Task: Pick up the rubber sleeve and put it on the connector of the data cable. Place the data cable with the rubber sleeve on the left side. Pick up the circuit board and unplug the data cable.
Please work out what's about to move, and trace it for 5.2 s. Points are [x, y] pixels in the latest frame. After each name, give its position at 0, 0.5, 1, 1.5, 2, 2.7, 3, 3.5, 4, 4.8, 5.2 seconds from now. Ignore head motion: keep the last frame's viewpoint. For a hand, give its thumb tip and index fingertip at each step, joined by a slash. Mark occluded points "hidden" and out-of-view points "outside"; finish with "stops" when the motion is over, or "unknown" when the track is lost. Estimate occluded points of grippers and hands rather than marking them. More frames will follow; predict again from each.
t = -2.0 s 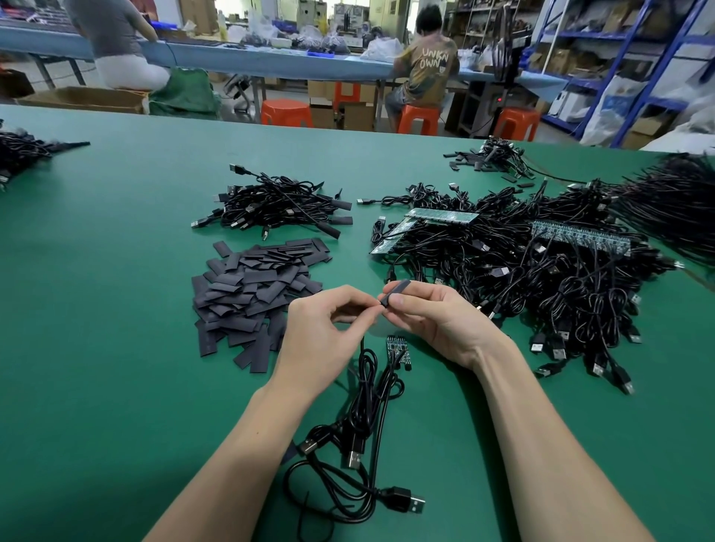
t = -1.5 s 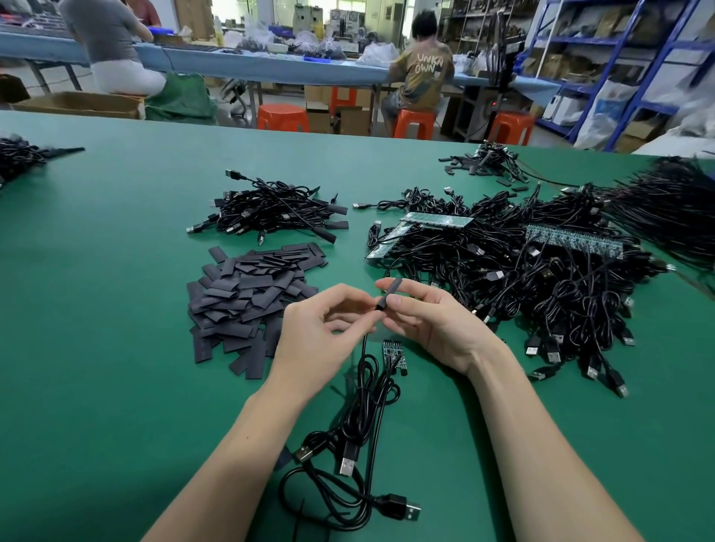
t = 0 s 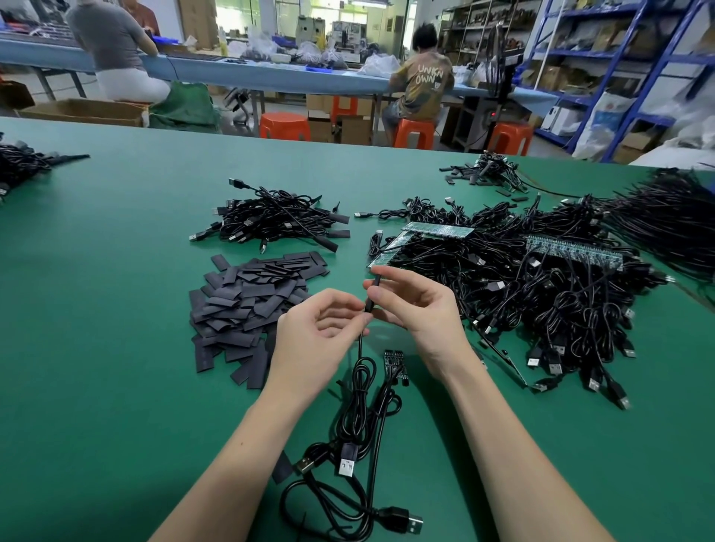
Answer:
bundled black USB cable: [355, 408] [356, 408] [367, 392] [356, 307] hidden hidden hidden hidden hidden hidden hidden
dark rubber sleeve: [372, 294] [375, 292] [390, 289] [393, 219] hidden hidden hidden hidden hidden hidden hidden
bundled black USB cable: [327, 451] [327, 451] [327, 451] [327, 451] [327, 451] [327, 451] [359, 448] [354, 378] [343, 392] [338, 396] [340, 383]
loosely coiled black USB cable: [335, 506] [335, 506] [335, 506] [335, 506] [335, 506] [335, 506] [346, 509] [357, 451] [350, 460] stops
left hand: [369, 318]/[362, 311] [370, 317]/[363, 313] [385, 318]/[380, 315] [369, 275]/[377, 260] [300, 210]/[304, 204] [360, 311]/[369, 309] [366, 309]/[373, 310] [368, 302]/[366, 297] [365, 294]/[373, 294] [363, 296]/[375, 295] [365, 287]/[372, 292]
right hand: [370, 295]/[373, 268] [373, 290]/[374, 267] [395, 272]/[401, 248] [419, 260]/[405, 263] [403, 270]/[379, 284] [386, 307]/[385, 318] [388, 367]/[400, 362] [371, 299]/[374, 290] [368, 304]/[367, 296] [367, 292]/[364, 293] [378, 289]/[373, 291]

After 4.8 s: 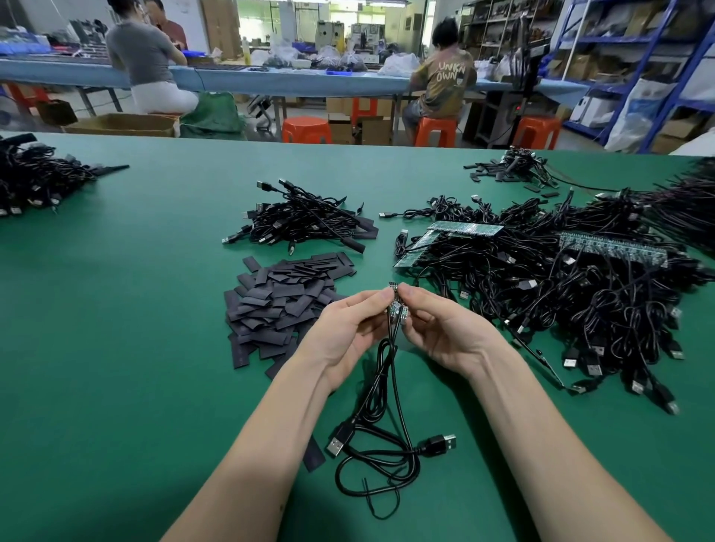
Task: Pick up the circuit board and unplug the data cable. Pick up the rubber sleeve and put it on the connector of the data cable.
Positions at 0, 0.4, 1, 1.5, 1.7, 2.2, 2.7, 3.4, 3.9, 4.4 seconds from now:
bundled black USB cable: [374, 393] [382, 382] [404, 377] [380, 387] [379, 378] [375, 374] [356, 377] [348, 368] [361, 366] [366, 370]
loosely coiled black USB cable: [382, 459] [384, 455] [399, 447] [401, 442] [402, 426] stops
dark rubber sleeve: hidden hidden hidden hidden hidden hidden hidden [323, 304] [430, 260] [425, 271]
left hand: [394, 296]/[405, 295] [395, 286]/[402, 292] [409, 303]/[405, 302] [402, 289]/[394, 283] [394, 280]/[389, 275] [411, 301]/[419, 321] [390, 305]/[399, 312] [378, 297]/[392, 302] [388, 302]/[389, 302] [391, 304]/[396, 301]
right hand: [398, 292]/[395, 293] [408, 288]/[404, 290] [414, 276]/[416, 270] [408, 313]/[413, 305] [411, 308]/[419, 301] [406, 285]/[411, 286] [346, 278]/[312, 279] [320, 299]/[321, 291] [428, 260]/[424, 258] [422, 270]/[420, 264]

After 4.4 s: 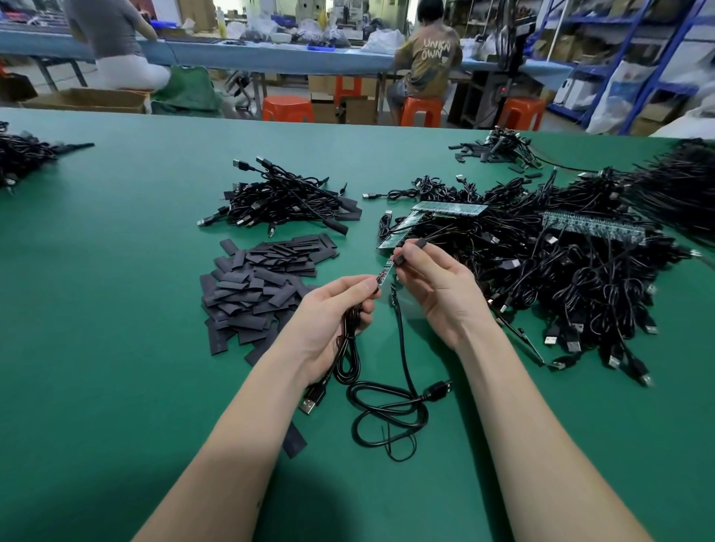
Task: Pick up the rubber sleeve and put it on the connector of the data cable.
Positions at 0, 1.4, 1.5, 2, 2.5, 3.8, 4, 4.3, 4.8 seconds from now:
dark rubber sleeve: [409, 251] [421, 271] [420, 269] [415, 268] [415, 270] [405, 274] [407, 272] [406, 273] [383, 268]
left hand: [375, 286]/[380, 283] [387, 302]/[392, 302] [384, 300]/[390, 301] [385, 295]/[381, 295] [385, 299]/[384, 300] [392, 297]/[387, 296] [390, 297]/[389, 292] [388, 295]/[386, 292] [378, 285]/[375, 283]
right hand: [406, 251]/[404, 244] [418, 272]/[414, 261] [413, 272]/[411, 260] [404, 276]/[401, 268] [404, 278]/[404, 266] [397, 283]/[393, 277] [399, 280]/[395, 274] [395, 282]/[392, 275] [384, 263]/[386, 238]

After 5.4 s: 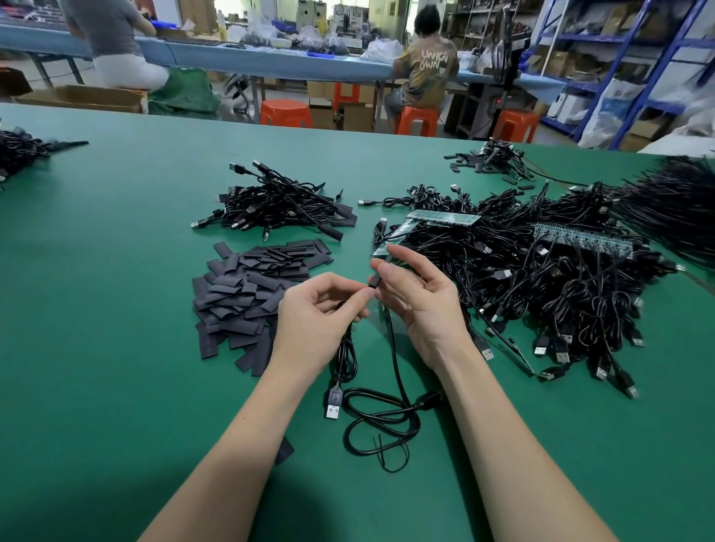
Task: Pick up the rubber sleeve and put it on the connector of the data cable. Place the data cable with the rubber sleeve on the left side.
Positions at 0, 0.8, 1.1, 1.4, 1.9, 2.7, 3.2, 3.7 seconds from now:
bundled black USB cable: [345, 359] [344, 358] [344, 357] [344, 358] [375, 311] [329, 190] hidden hidden
dark rubber sleeve: [378, 276] [378, 277] [376, 277] [376, 278] [408, 261] hidden hidden hidden
left hand: [372, 294]/[368, 292] [372, 293]/[369, 293] [371, 293]/[367, 293] [371, 294]/[367, 295] [383, 311]/[367, 293] [305, 191]/[319, 200] [308, 219]/[289, 195] [375, 219]/[371, 227]
right hand: [379, 267]/[384, 249] [376, 269]/[380, 253] [376, 270]/[380, 250] [375, 273]/[377, 254] [410, 257]/[420, 243] [400, 261]/[397, 256] [389, 268]/[382, 265] [389, 270]/[381, 266]

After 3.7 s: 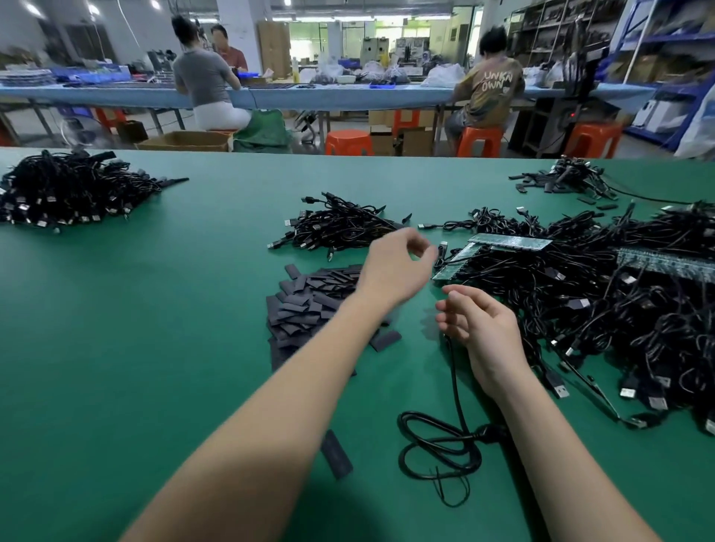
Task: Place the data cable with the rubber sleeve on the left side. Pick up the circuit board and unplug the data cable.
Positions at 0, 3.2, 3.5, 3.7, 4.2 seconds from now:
loosely coiled black USB cable: [441, 443] hidden [392, 480] [316, 454] [275, 441]
right hand: [450, 295]/[442, 291] [373, 344]/[369, 339] [394, 288]/[400, 299] [433, 307]/[430, 311] [461, 314]/[459, 305]

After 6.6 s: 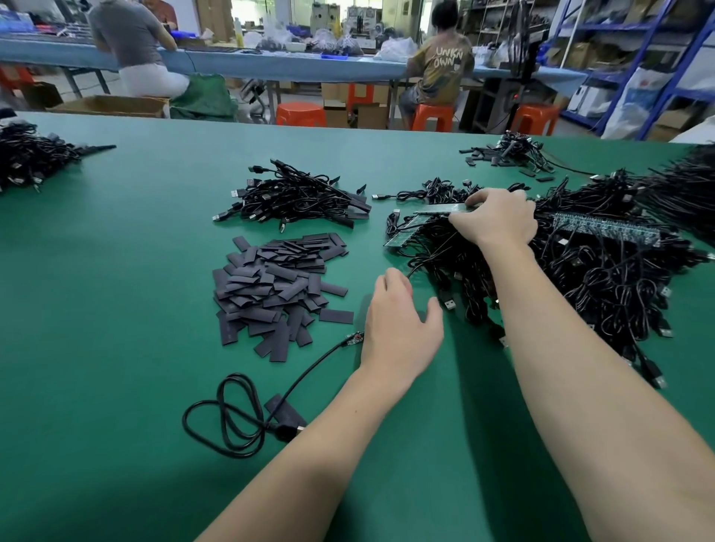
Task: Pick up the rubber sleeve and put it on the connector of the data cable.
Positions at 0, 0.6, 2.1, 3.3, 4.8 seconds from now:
green circuit board strip with attached cables: [449, 208] [449, 205] [432, 97] [537, 131] [450, 233]
left hand: [431, 294]/[411, 296] [431, 293]/[414, 295] [435, 312]/[415, 320] [460, 290]/[429, 334] [435, 163]/[418, 187]
right hand: [461, 215]/[468, 201] [459, 220]/[461, 196] [457, 112]/[455, 98] [587, 141]/[583, 151] [451, 224]/[448, 232]

